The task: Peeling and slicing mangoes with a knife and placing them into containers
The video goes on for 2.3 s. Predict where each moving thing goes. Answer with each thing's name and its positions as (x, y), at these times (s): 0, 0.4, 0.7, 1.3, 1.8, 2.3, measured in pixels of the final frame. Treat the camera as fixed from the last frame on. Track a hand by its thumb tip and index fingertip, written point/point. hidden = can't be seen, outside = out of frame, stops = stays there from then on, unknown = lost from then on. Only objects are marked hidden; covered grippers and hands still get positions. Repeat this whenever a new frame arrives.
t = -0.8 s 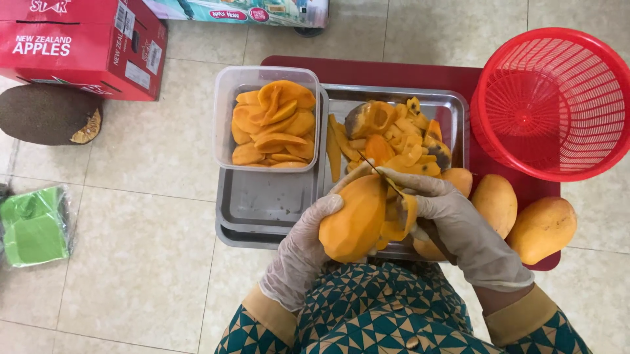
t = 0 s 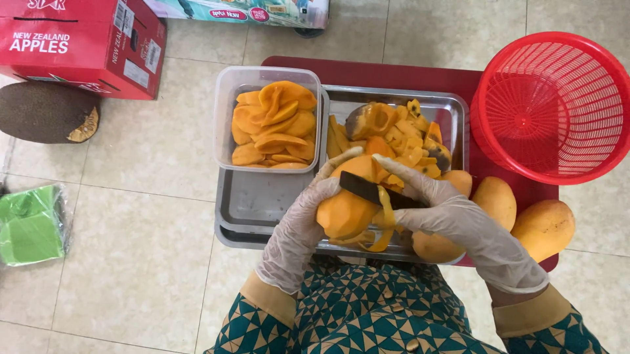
peeled mango: (349, 202) (348, 205) (339, 198) (344, 183) (346, 186) (349, 190)
dark-bladed knife: (384, 195) (377, 189) (399, 165) (408, 162) (412, 173) (414, 177)
long strip of mango peel: (387, 218) (383, 212) (391, 183) (399, 183) hidden hidden
left hand: (343, 182)/(354, 149) (343, 192)/(348, 160) (324, 185)/(339, 160) (325, 160)/(346, 155) (328, 167)/(356, 161) (328, 166)/(348, 165)
right hand: (389, 200)/(384, 149) (377, 202)/(372, 148) (402, 189)/(394, 152) (425, 190)/(399, 153) (441, 200)/(404, 171) (431, 204)/(403, 178)

